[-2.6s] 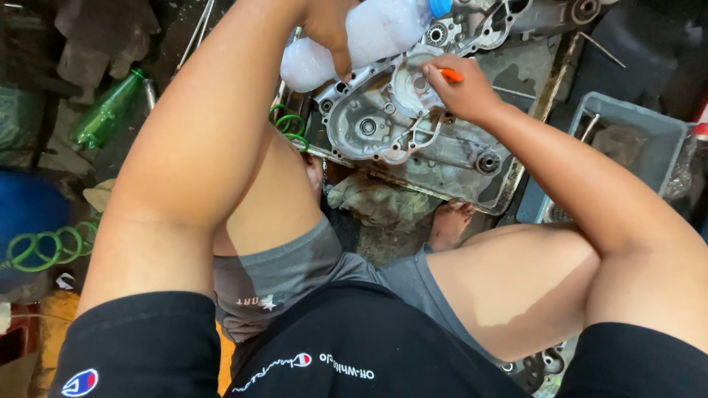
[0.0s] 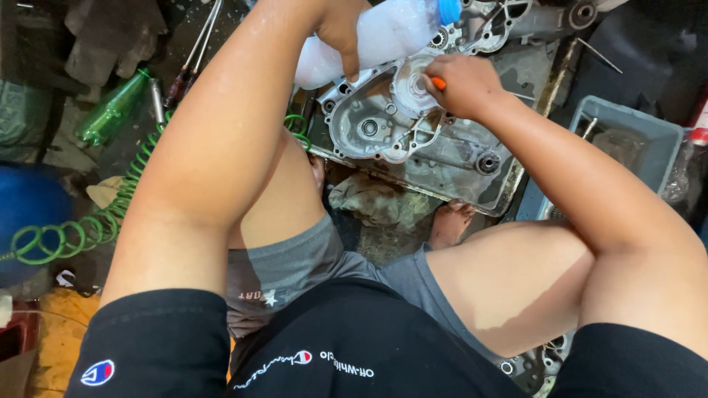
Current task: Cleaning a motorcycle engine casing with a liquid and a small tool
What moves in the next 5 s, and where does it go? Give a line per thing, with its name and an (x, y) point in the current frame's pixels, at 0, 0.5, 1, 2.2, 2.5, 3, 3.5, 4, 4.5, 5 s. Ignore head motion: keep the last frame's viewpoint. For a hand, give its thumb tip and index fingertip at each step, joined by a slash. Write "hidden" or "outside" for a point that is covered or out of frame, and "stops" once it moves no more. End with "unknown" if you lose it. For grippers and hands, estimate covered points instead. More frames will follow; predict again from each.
plastic bottle with blue cap: hidden hidden (377, 23) (370, 28) (367, 27) (369, 27) (359, 33) (350, 30) stops
small orange-handled brush: (435, 82) (431, 63) (418, 93) (422, 92) (422, 100) (419, 107) (458, 104) (488, 81) (477, 87) (478, 106)
right hand: (427, 82)/(431, 87) (420, 68)/(423, 71) (411, 93)/(427, 107) (413, 90)/(423, 95) (409, 99)/(414, 100) (404, 93)/(411, 97) (442, 94)/(450, 108) (470, 80)/(469, 89) (467, 82)/(472, 83) (468, 89)/(475, 84)

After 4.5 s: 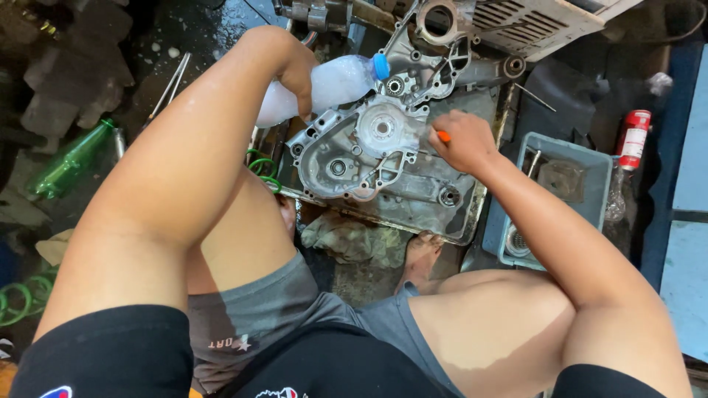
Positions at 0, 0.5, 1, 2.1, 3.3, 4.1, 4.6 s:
plastic bottle with blue cap: (321, 88) (322, 89) (322, 86) (330, 96) (333, 106) stops
small orange-handled brush: (439, 135) (441, 152) (446, 121) (413, 125) (413, 146) (432, 154) (434, 170)
left hand: (299, 120)/(303, 98) (300, 120)/(302, 98) (299, 119)/(303, 96) (300, 123)/(304, 105) (297, 129)/(306, 113) (300, 128)/(306, 110) (297, 124)/(303, 105)
right hand: (430, 131)/(434, 131) (431, 137)/(436, 132) (428, 121)/(427, 141) (395, 124)/(398, 139) (401, 145)/(404, 149) (414, 156)/(420, 162) (413, 164)/(411, 163)

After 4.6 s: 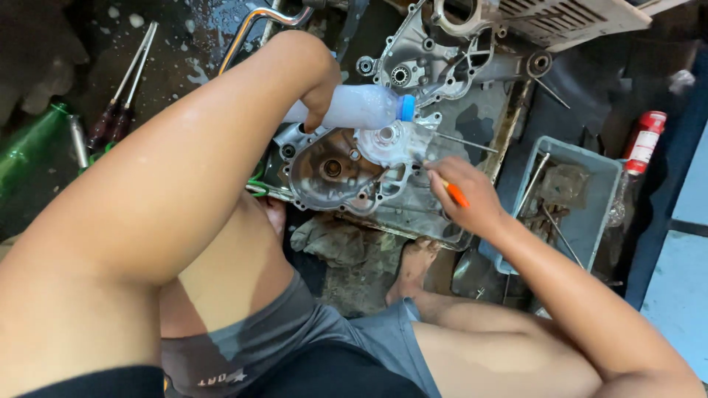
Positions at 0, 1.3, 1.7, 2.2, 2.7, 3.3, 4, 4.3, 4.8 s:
plastic bottle with blue cap: (343, 107) (342, 110) (341, 111) (340, 110) (342, 109) (357, 112) (350, 110) (346, 108) (344, 108)
small orange-handled brush: (450, 190) (419, 193) (417, 188) (423, 182) (419, 180) (443, 184) (398, 186) (406, 187) (419, 175)
left hand: (302, 131)/(308, 107) (308, 140)/(311, 108) (306, 140)/(311, 108) (305, 140)/(313, 108) (305, 141)/(314, 109) (321, 141)/(338, 112) (314, 141)/(332, 103) stops
right hand: (428, 182)/(425, 180) (403, 191)/(409, 195) (402, 188)/(408, 195) (406, 179)/(414, 188) (403, 176)/(399, 184) (424, 180)/(414, 186) (392, 191)/(400, 187) (400, 191)/(404, 187) (411, 178)/(412, 182)

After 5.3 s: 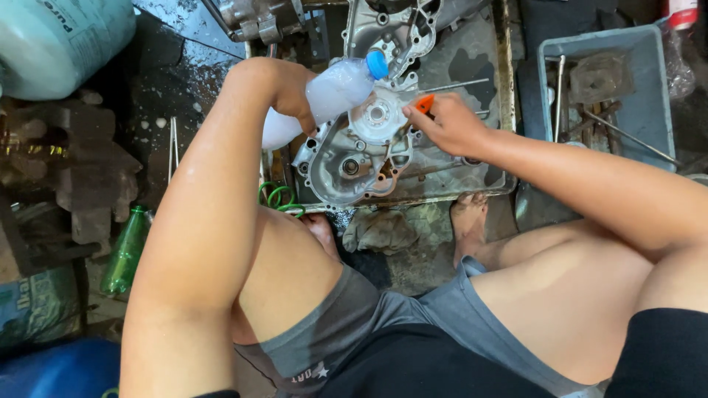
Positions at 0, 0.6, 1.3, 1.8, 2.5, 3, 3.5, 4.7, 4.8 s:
plastic bottle with blue cap: (320, 99) (318, 102) (320, 103) (320, 119) (331, 111) (304, 156) (321, 94) (326, 77) (325, 79)
small orange-handled brush: (420, 106) (423, 83) (437, 78) (470, 72) (463, 53) (454, 33) (438, 70) (358, 170) (360, 163)
left hand: (303, 137)/(311, 99) (301, 139)/(308, 103) (304, 141)/(308, 107) (312, 140)/(308, 125) (334, 147)/(333, 114) (306, 173)/(302, 158) (327, 125)/(322, 92) (325, 113)/(331, 83) (325, 113)/(330, 84)
right hand: (409, 108)/(419, 120) (412, 87)/(427, 104) (424, 82)/(427, 95) (463, 78)/(467, 78) (454, 68)/(456, 62) (448, 48)/(450, 44) (426, 79)/(423, 82) (361, 168)/(371, 168) (359, 164)/(368, 165)

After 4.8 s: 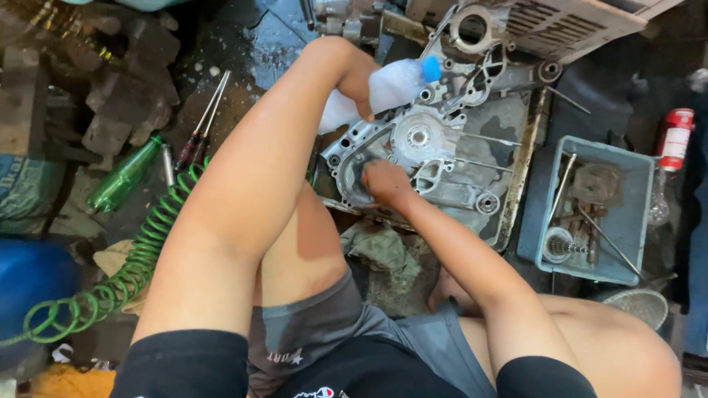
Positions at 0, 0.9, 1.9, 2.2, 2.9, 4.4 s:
left hand: (363, 122)/(374, 101) (365, 124)/(371, 103) (363, 124)/(373, 102) (365, 123)/(372, 104) (375, 134)/(375, 98) (361, 127)/(372, 108)

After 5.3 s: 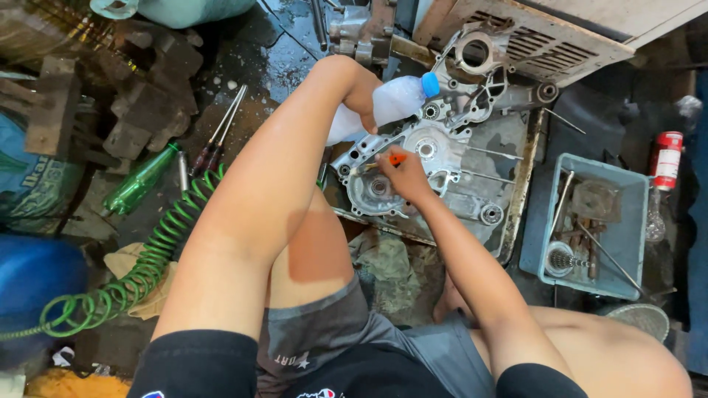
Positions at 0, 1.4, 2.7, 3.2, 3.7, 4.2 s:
plastic bottle with blue cap: (378, 107) (383, 106) (384, 107) (393, 108) stops
small orange-handled brush: (393, 159) (382, 174) (374, 175) (388, 184) (384, 190) (379, 197)
right hand: (379, 162)/(381, 171) (375, 180)/(381, 185) (374, 177)/(381, 182) (381, 178)/(386, 178) (375, 181)/(380, 182) (371, 187)/(374, 184)

